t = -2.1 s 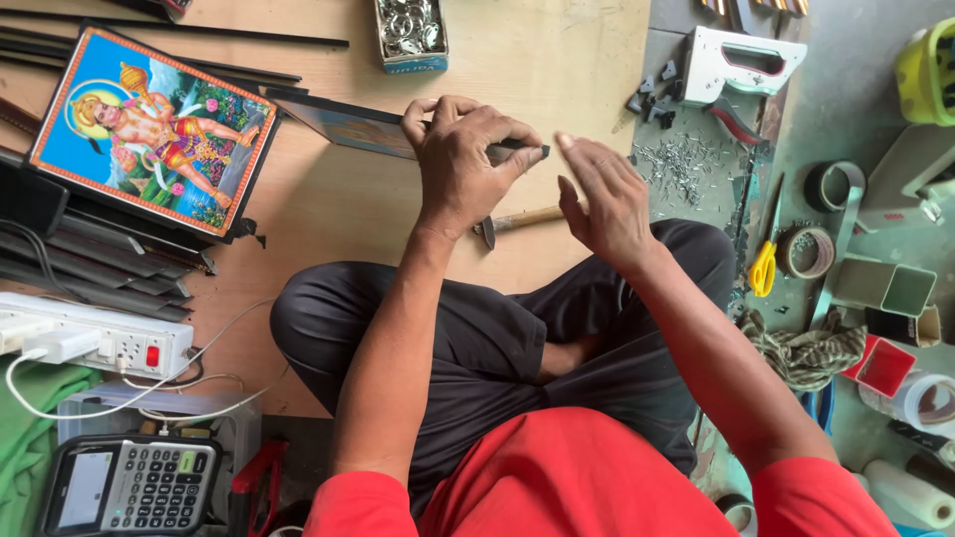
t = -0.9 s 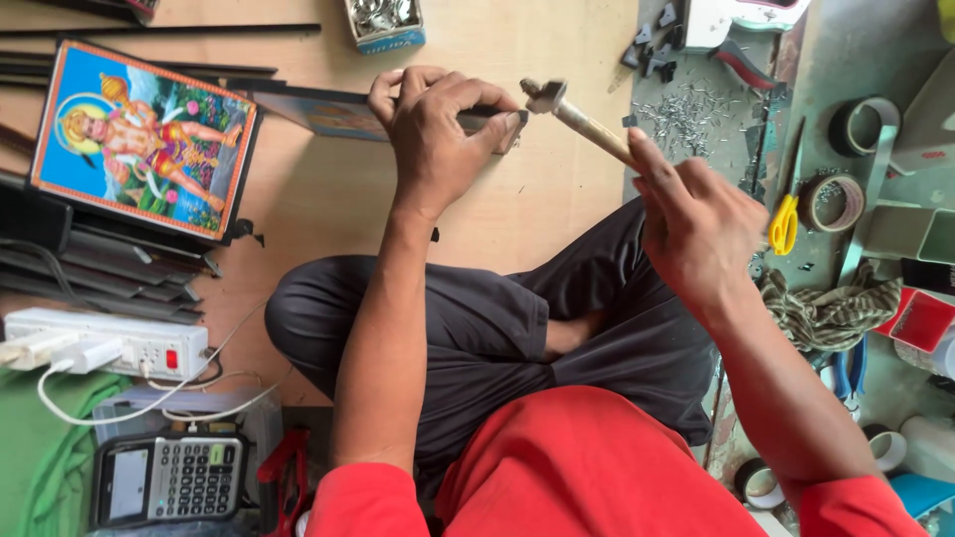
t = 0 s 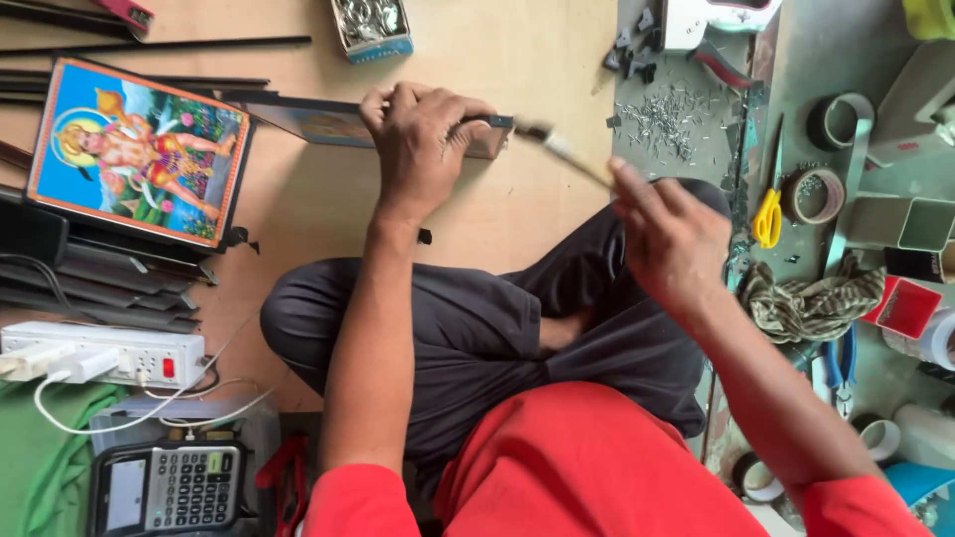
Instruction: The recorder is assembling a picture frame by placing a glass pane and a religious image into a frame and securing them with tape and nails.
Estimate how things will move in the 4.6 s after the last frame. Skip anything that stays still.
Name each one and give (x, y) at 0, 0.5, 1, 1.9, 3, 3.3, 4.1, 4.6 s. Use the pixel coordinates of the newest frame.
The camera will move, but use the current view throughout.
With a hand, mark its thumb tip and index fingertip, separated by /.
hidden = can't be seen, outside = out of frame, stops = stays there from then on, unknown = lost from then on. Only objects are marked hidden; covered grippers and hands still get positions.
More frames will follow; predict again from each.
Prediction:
black-edged picture frame with religious image: (363, 124) (365, 128) (376, 134) (470, 149) (479, 150) (479, 154) (484, 148) (475, 146)
small hammer with wooden handle: (579, 161) (557, 201) stops
left hand: (496, 127)/(487, 110) (525, 141)/(480, 127) (483, 122)/(460, 107) (395, 148)/(399, 136) (391, 150)/(385, 134) (395, 154)/(394, 140) (405, 146)/(402, 131) (398, 154)/(400, 140)
right hand: (623, 205)/(617, 165) (649, 115)/(662, 106) (697, 113)/(697, 103) (424, 124)/(430, 112) (398, 127)/(398, 117) (395, 138)/(397, 131) (399, 155)/(396, 148) (418, 132)/(422, 124)

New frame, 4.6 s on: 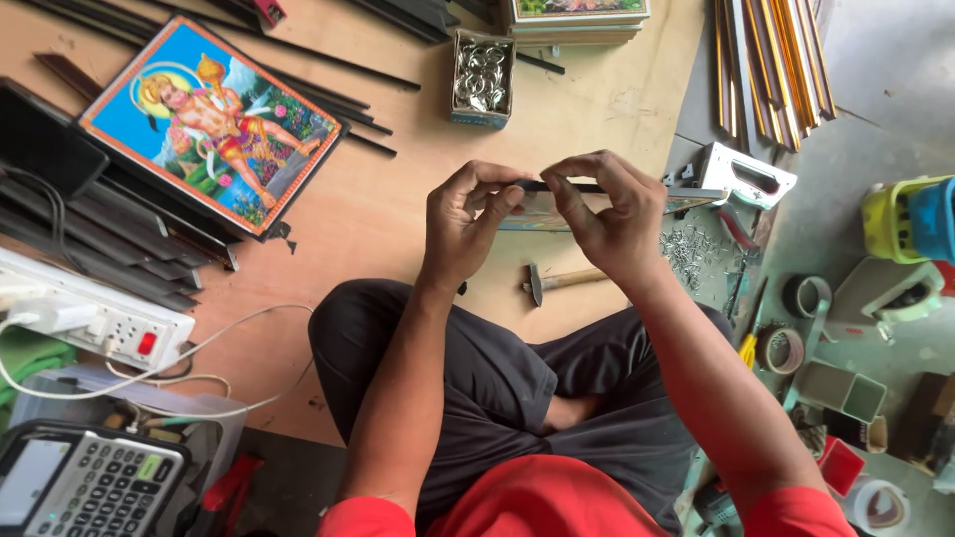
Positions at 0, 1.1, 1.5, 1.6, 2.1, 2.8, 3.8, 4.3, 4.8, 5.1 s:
black-edged picture frame with religious image: (594, 204) (607, 212) (608, 212) (611, 213) (612, 214) (618, 220) (607, 215) (600, 211) (542, 198) (536, 195)
small hammer with wooden handle: (576, 277) (576, 277) (576, 277) (574, 280) (656, 262) (609, 217) (659, 214) (637, 220) (629, 316) (629, 316)
left hand: (518, 190)/(520, 179) (533, 192)/(533, 189) (527, 189)/(528, 189) (525, 190)/(525, 188) (528, 190)/(530, 189) (527, 197)/(524, 195) (523, 195)/(521, 185) (509, 190)/(508, 179) (479, 150)/(492, 135) (641, 235)/(594, 192)
right hand: (553, 178)/(561, 172) (544, 202)/(543, 187) (591, 286)/(576, 264) (595, 286)/(580, 264) (655, 319)/(655, 274) (653, 266)/(654, 228) (665, 261)/(661, 235) (656, 270)/(659, 237) (649, 244)/(643, 237) (673, 233)/(685, 227)

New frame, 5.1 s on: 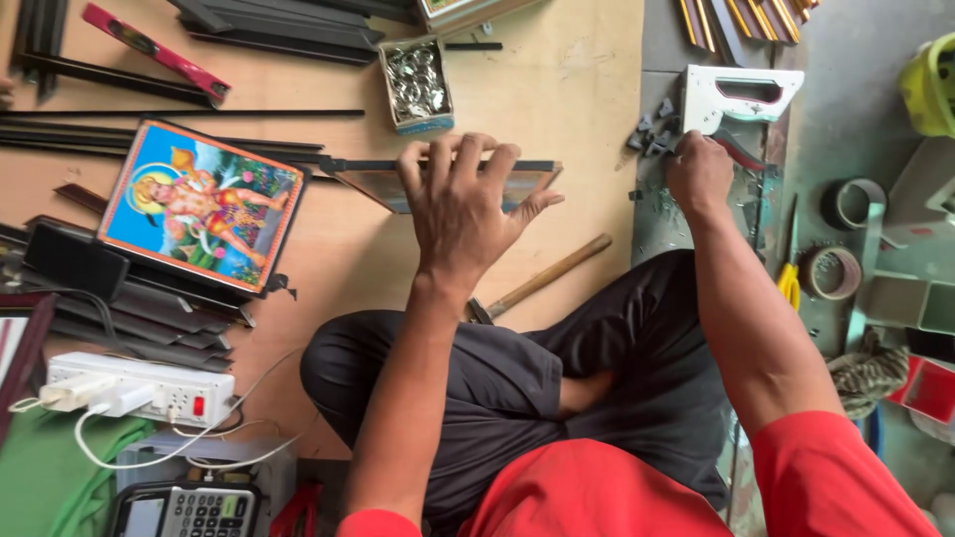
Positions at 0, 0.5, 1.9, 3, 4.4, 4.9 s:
black-edged picture frame with religious image: (440, 183) (424, 189) (414, 190) (412, 191) (402, 190) (410, 188)
black plastic corner piece: hidden (647, 157) (527, 161) (530, 168) stops
left hand: (566, 194)/(508, 160) (550, 168)/(497, 165) (552, 161)/(517, 142) (551, 175)/(517, 167) (533, 169)/(522, 172) (537, 166)/(523, 165)
right hand: (668, 156)/(680, 146) (640, 165)/(648, 149) (533, 243)/(529, 233) (585, 147)/(584, 148) (550, 202)/(562, 159) (572, 274)/(555, 251)

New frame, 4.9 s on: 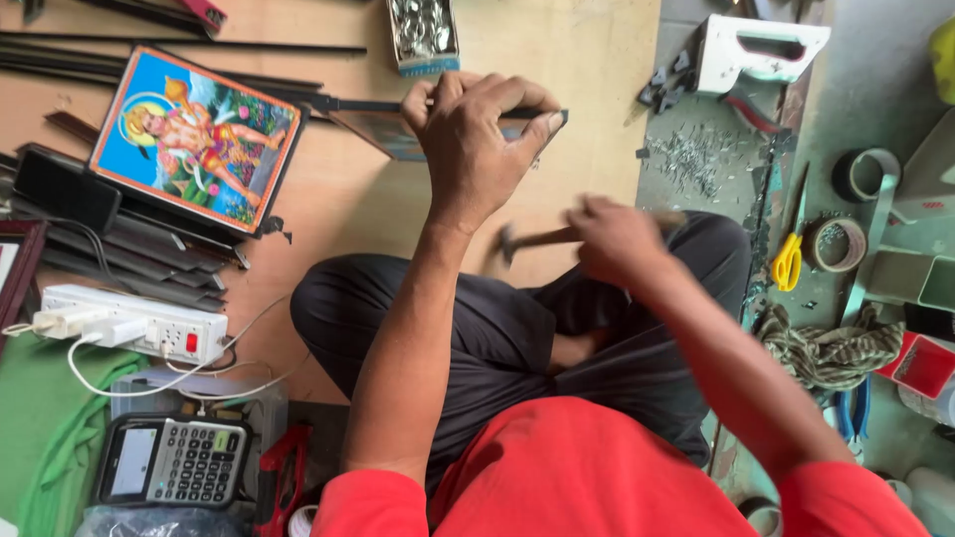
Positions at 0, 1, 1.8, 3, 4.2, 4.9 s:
black-edged picture frame with religious image: (430, 128) (437, 128) (457, 130) (560, 133) (554, 135) (533, 145)
small hammer with wooden handle: (560, 236) (656, 130) (588, 246) stops
left hand: (562, 114)/(548, 112) (559, 122)/(543, 92) (545, 114)/(543, 95) (450, 154)/(449, 145) (454, 156)/(449, 153) (441, 158)/(439, 143)
right hand: (588, 246)/(573, 222) (724, 194)/(720, 154) (624, 267)/(603, 243) (729, 169)/(736, 158) (732, 170)/(747, 140) (523, 142)/(524, 103)

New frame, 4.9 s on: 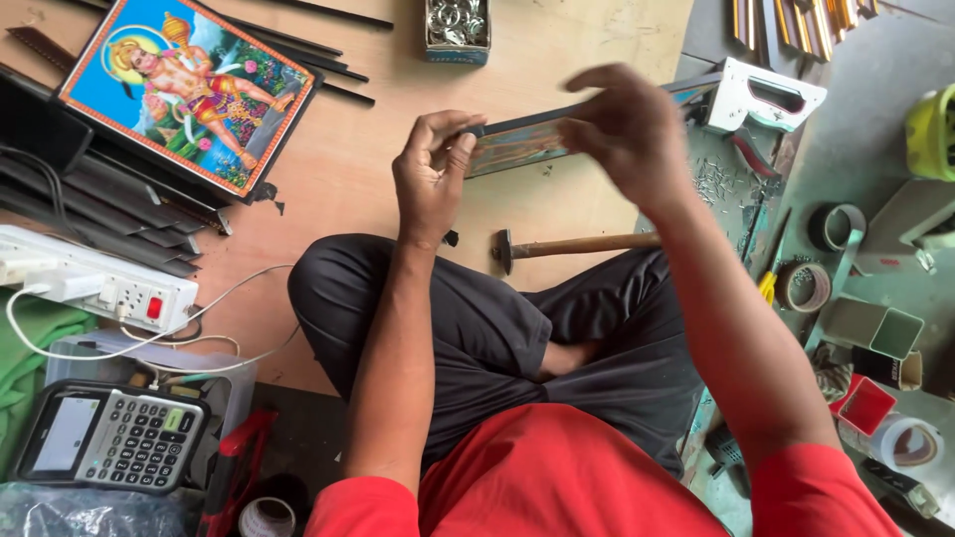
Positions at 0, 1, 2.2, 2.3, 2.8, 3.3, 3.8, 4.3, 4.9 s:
black-edged picture frame with religious image: (567, 133) (585, 120) (590, 121) (595, 118) (589, 121) (590, 120) (489, 131) (458, 135) (440, 135)
small hammer with wooden handle: (575, 245) (575, 245) (563, 140) (573, 139) (567, 121) (567, 225) (580, 219) stops
black plastic corner piece: hidden hidden hidden hidden hidden hidden (682, 121) (662, 137) (569, 146)
left hand: (470, 134)/(470, 118) (483, 139)/(483, 128) (483, 133)/(482, 129) (481, 132)/(481, 129) (474, 129)/(429, 68) (503, 120)/(500, 95) (451, 113)/(459, 93) (594, 185)/(558, 130) (587, 161)/(554, 137)
right hand: (561, 127)/(568, 88) (484, 132)/(492, 101) (599, 179)/(593, 137) (614, 186)/(613, 142) (606, 172)/(603, 114) (583, 243)/(574, 214) (680, 143)/(680, 122) (666, 126)/(671, 124) (592, 153)/(573, 134)

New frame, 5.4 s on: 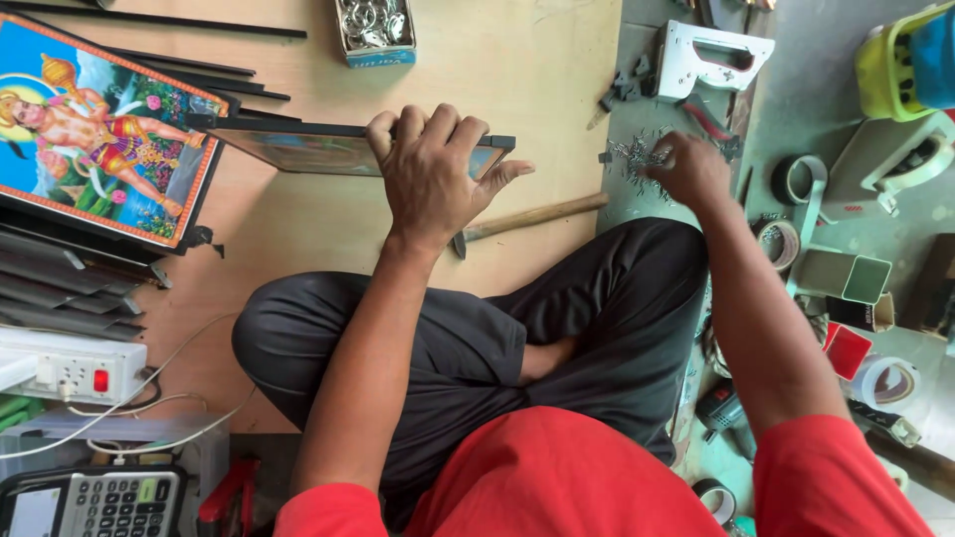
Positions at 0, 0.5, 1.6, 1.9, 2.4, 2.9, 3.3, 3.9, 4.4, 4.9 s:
small hammer with wooden handle: (530, 218) (530, 218) (530, 218) (530, 218) (530, 218) (530, 218) (530, 218) (628, 116) (586, 150) (557, 152)
left hand: (538, 166)/(480, 139) (520, 149)/(498, 130) (521, 141)/(496, 132) (513, 146)/(484, 139) (508, 149)/(483, 139) (499, 137)/(487, 131) (496, 138)/(484, 136) (494, 138)/(486, 133) (500, 136)/(485, 130) (482, 141)/(480, 128)
right hand: (643, 172)/(661, 153) (692, 149)/(686, 140) (664, 134)/(671, 118) (584, 124)/(584, 120) (505, 137)/(504, 124) (507, 146)/(496, 125) (523, 176)/(527, 135) (629, 183)/(626, 153) (608, 192)/(605, 150) (592, 199)/(586, 151)

